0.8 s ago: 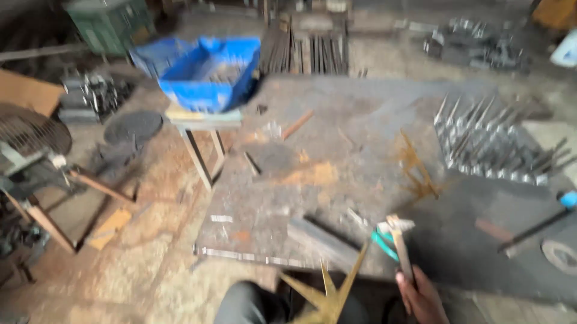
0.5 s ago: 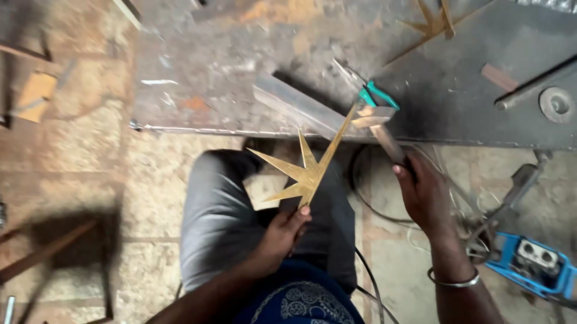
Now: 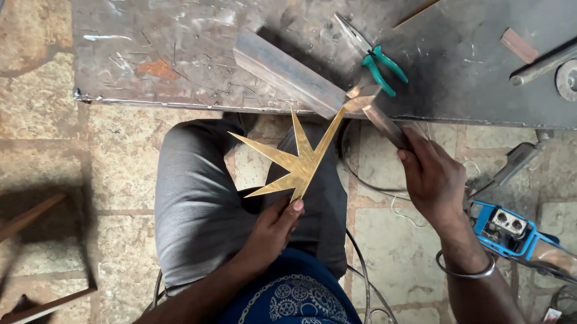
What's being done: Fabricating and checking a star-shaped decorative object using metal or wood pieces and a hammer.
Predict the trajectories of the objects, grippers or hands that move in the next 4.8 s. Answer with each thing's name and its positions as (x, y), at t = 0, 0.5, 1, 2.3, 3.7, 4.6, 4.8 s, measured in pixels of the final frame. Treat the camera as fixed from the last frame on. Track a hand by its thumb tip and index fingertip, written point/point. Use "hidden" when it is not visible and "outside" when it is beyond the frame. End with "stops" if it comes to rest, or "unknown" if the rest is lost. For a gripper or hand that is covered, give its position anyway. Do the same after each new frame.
brass star-shaped ornament: (306, 165) (305, 165) (305, 164) (302, 164) (316, 168) (316, 200) (270, 156)
wooden-handled hammer: (383, 122) (388, 117) (392, 111) (386, 108) (351, 48) stops
left hand: (298, 200)/(305, 214) (297, 200)/(304, 215) (297, 201)/(304, 217) (296, 197)/(301, 213) (303, 219)/(308, 217) (287, 215)/(290, 194) (198, 129)/(205, 141)
right hand: (398, 150)/(406, 128) (404, 148)/(414, 128) (405, 143)/(414, 121) (403, 138)/(412, 117) (432, 82)/(417, 61) (478, 143)/(475, 118) (366, 204)/(399, 195)

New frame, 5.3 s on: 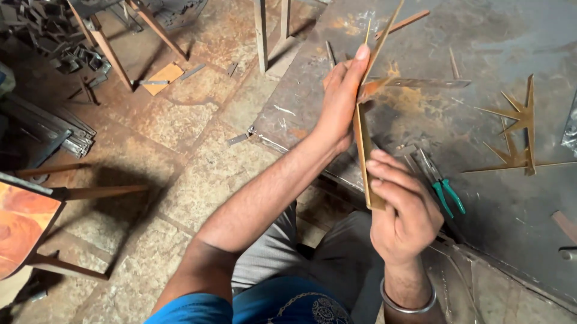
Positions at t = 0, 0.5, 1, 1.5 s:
brass star-shaped ornament: (363, 112) (382, 99) (391, 98) (392, 95)
left hand: (364, 56)/(371, 67) (366, 26)/(382, 38) (372, 25)/(384, 43) (374, 26)/(389, 43)
right hand: (381, 179)/(380, 182) (392, 161)/(409, 155) (407, 152)/(428, 146) (404, 153)/(426, 145)

